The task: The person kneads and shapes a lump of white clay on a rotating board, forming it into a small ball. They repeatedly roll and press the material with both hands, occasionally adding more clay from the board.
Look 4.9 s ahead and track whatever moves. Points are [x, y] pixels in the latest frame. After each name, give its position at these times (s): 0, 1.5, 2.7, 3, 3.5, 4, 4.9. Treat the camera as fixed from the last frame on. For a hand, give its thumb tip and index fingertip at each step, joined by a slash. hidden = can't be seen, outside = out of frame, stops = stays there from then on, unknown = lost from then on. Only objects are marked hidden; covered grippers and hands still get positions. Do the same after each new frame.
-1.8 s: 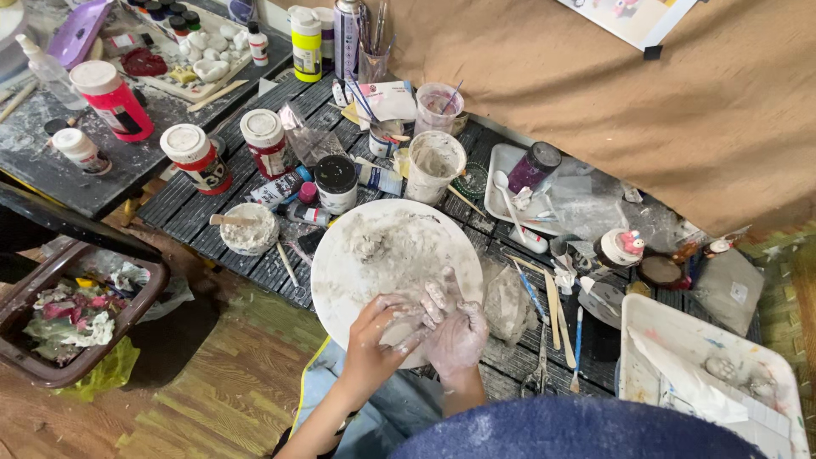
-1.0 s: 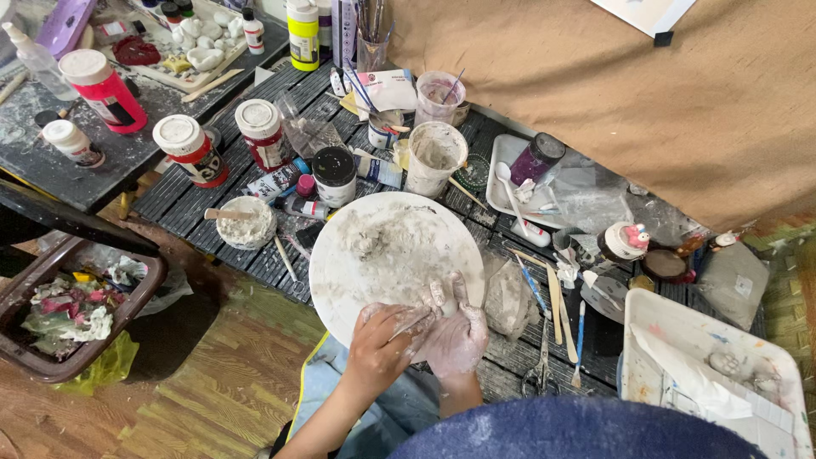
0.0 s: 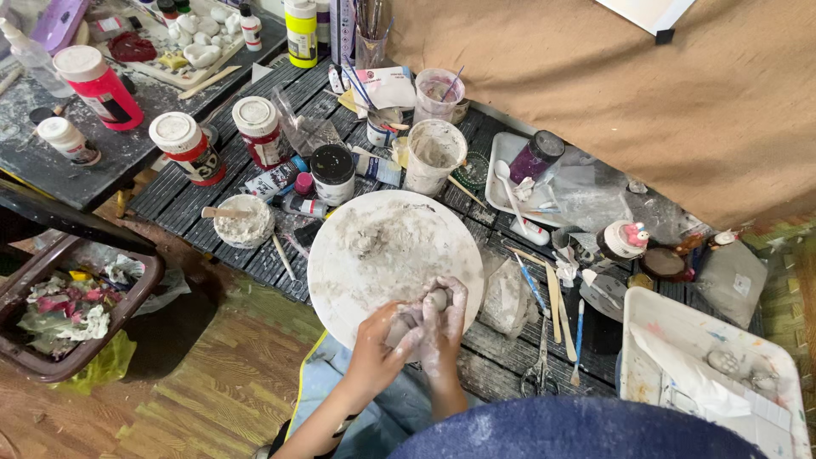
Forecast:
small grey-white clay ball: [436, 301] [447, 310] [437, 316] [434, 314] [434, 319] [438, 313] [434, 319]
left hand: [418, 333]/[416, 315] [399, 325]/[402, 314] [388, 318]/[389, 311] [394, 320]/[387, 313] [394, 313]/[395, 306] [395, 320]/[391, 307] [371, 297]/[370, 322]
right hand: [427, 301]/[438, 282] [407, 316]/[448, 292] [411, 312]/[418, 304] [408, 311]/[418, 302] [408, 317]/[413, 309] stops

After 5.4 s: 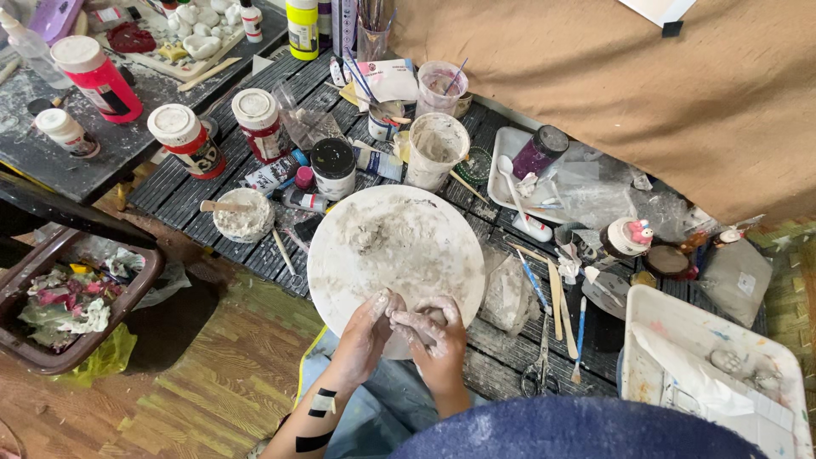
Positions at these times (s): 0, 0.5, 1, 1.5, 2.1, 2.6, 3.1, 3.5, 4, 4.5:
small grey-white clay ball: [436, 317] [445, 323] [440, 312] [432, 319] [457, 322] [435, 312] [427, 327] [423, 334] [412, 341] [433, 318]
left hand: [380, 299]/[393, 311] [394, 309]/[404, 300] [371, 302]/[385, 286] [386, 324]/[385, 293] [400, 319]/[399, 297] [399, 312]/[399, 282] [416, 317]/[425, 279] [399, 317]/[422, 282] [382, 313]/[401, 278] [438, 337]/[441, 298]
right hand: [397, 326]/[399, 313] [411, 326]/[413, 319] [416, 313]/[423, 303] [404, 332]/[403, 314] [431, 313]/[441, 309] [446, 307]/[445, 279] [467, 326]/[482, 271] [423, 335]/[434, 261] [406, 382]/[423, 298] [465, 262]/[476, 226]

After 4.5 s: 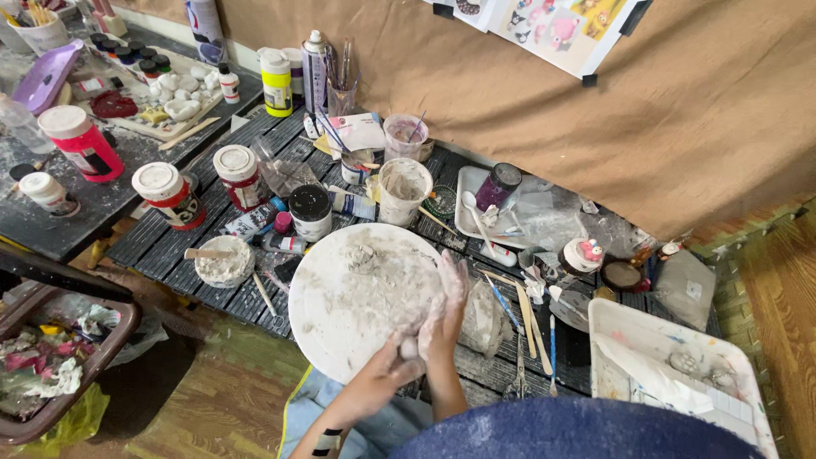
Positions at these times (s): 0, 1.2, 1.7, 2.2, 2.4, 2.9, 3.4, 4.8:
small grey-white clay ball: [409, 348] [395, 345] [396, 353] [392, 344] [395, 350] [396, 355] [397, 345] [395, 357]
left hand: [416, 367]/[416, 328] [391, 359]/[386, 331] [387, 364]/[387, 333] [390, 360]/[371, 309] [394, 363]/[384, 312] [392, 362]/[385, 322] [397, 358]/[388, 329] [397, 382]/[390, 329]
right hand: [434, 290]/[442, 257] [391, 357]/[404, 322] [397, 367]/[394, 339] [391, 363]/[401, 323] [405, 365]/[399, 333] [406, 374]/[397, 342] [403, 357]/[404, 325] [394, 365]/[394, 346]

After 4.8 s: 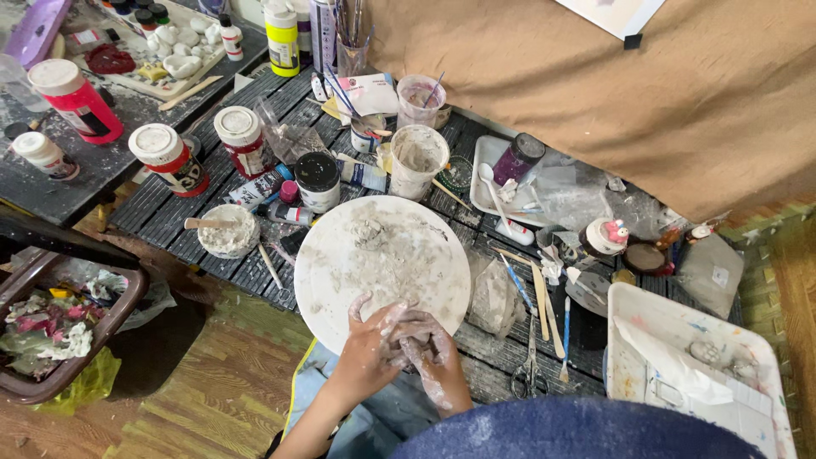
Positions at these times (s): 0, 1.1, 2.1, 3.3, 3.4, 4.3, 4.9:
small grey-white clay ball: [405, 334] [409, 326] [412, 333] [418, 335] [421, 334] [422, 346] [422, 337]
left hand: [407, 359]/[401, 308] [407, 341]/[384, 304] [403, 345]/[393, 325] [416, 351]/[407, 327] [417, 352]/[403, 329] [417, 360]/[419, 338] [418, 359]/[406, 324]
right hand: [404, 342]/[404, 322] [414, 344]/[420, 312] [410, 348]/[426, 310] [421, 344]/[424, 318] [420, 342]/[424, 319] [434, 335]/[417, 327] [424, 344]/[431, 313]

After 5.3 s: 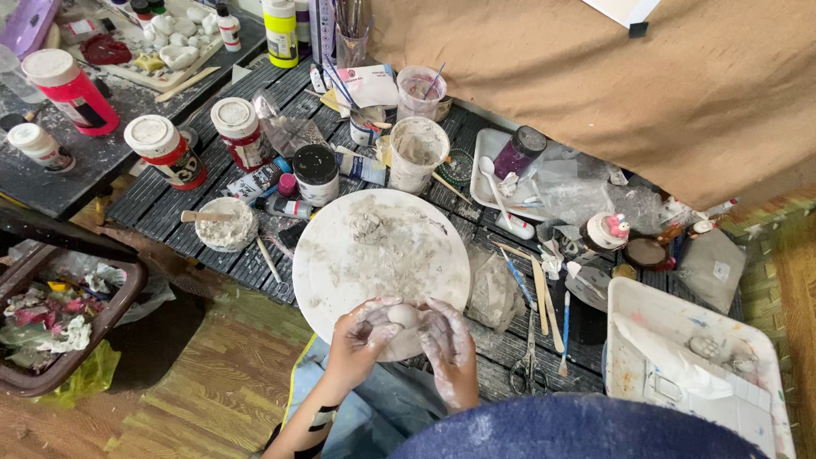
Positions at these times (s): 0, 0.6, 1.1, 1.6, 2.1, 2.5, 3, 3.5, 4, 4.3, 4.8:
small grey-white clay ball: [403, 315] [402, 322] [411, 327] [413, 330] [413, 332] stops
left hand: [395, 332]/[396, 302] [398, 336]/[396, 311] [403, 340]/[406, 317] [403, 341]/[404, 312] [413, 352]/[413, 315] [404, 357]/[401, 341] [403, 352]/[406, 329] [403, 355]/[404, 332] [407, 352]/[407, 329] [405, 355]/[404, 328] [397, 365]/[407, 333]
right hand: [423, 338]/[432, 305] [414, 336]/[415, 320] [422, 339]/[424, 316] [426, 342]/[427, 317] [420, 333]/[423, 311] [410, 340]/[408, 314] [408, 344]/[414, 311] [410, 347]/[415, 314] [406, 343]/[404, 323] [413, 337]/[406, 321] [404, 348]/[405, 328]

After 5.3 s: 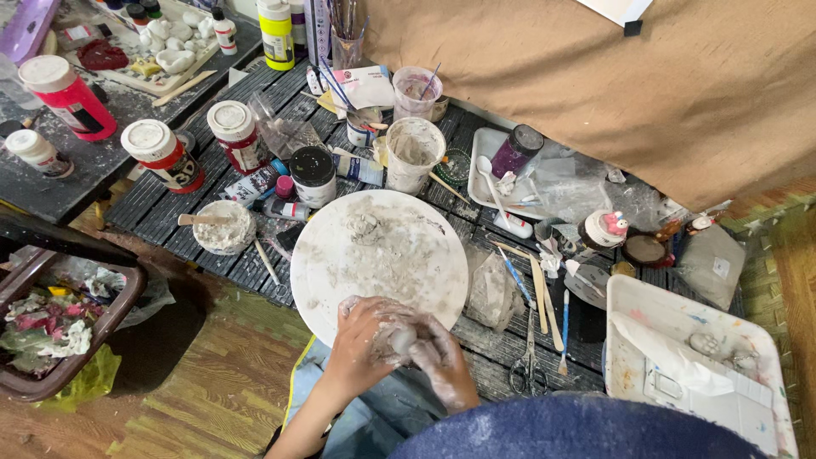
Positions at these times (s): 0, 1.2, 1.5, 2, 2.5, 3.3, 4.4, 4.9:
small grey-white clay ball: [403, 339] [404, 338] [417, 327] [406, 316] [411, 329] [410, 323] [411, 328] [412, 332]
left hand: [406, 356]/[400, 317] [400, 357]/[400, 320] [394, 348]/[397, 299] [405, 334]/[407, 307] [400, 342]/[411, 321] [404, 340]/[402, 314] [403, 351]/[404, 319] [404, 350]/[402, 315]
right hand: [408, 342]/[405, 320] [402, 352]/[402, 323] [408, 343]/[416, 312] [417, 336]/[414, 308] [420, 338]/[421, 314] [423, 335]/[428, 310] [414, 335]/[421, 310] [412, 343]/[419, 318]

